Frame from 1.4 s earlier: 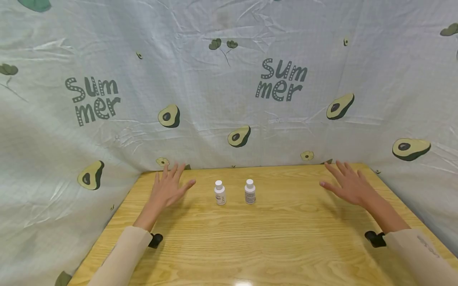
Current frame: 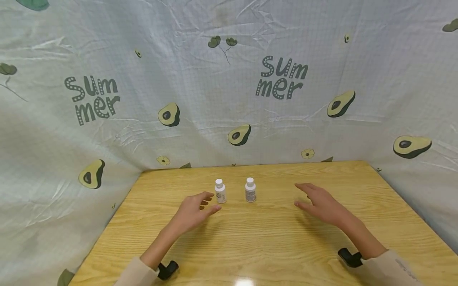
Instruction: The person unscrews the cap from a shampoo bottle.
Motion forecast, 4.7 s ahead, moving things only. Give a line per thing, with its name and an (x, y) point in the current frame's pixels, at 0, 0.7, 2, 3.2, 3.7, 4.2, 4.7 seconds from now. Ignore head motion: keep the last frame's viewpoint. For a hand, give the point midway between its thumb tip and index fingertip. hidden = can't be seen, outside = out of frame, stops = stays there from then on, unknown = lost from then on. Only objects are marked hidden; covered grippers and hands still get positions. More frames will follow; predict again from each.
small white shampoo bottle: (250, 191) (250, 191) (251, 191) (250, 210) stops
white screw cap: (250, 180) (250, 180) (250, 181) (256, 197) (257, 202) stops
left hand: (215, 200) (234, 195) (250, 190) (252, 209) (252, 214) stops
right hand: (292, 193) (276, 189) (271, 186) (253, 193) (252, 202) stops

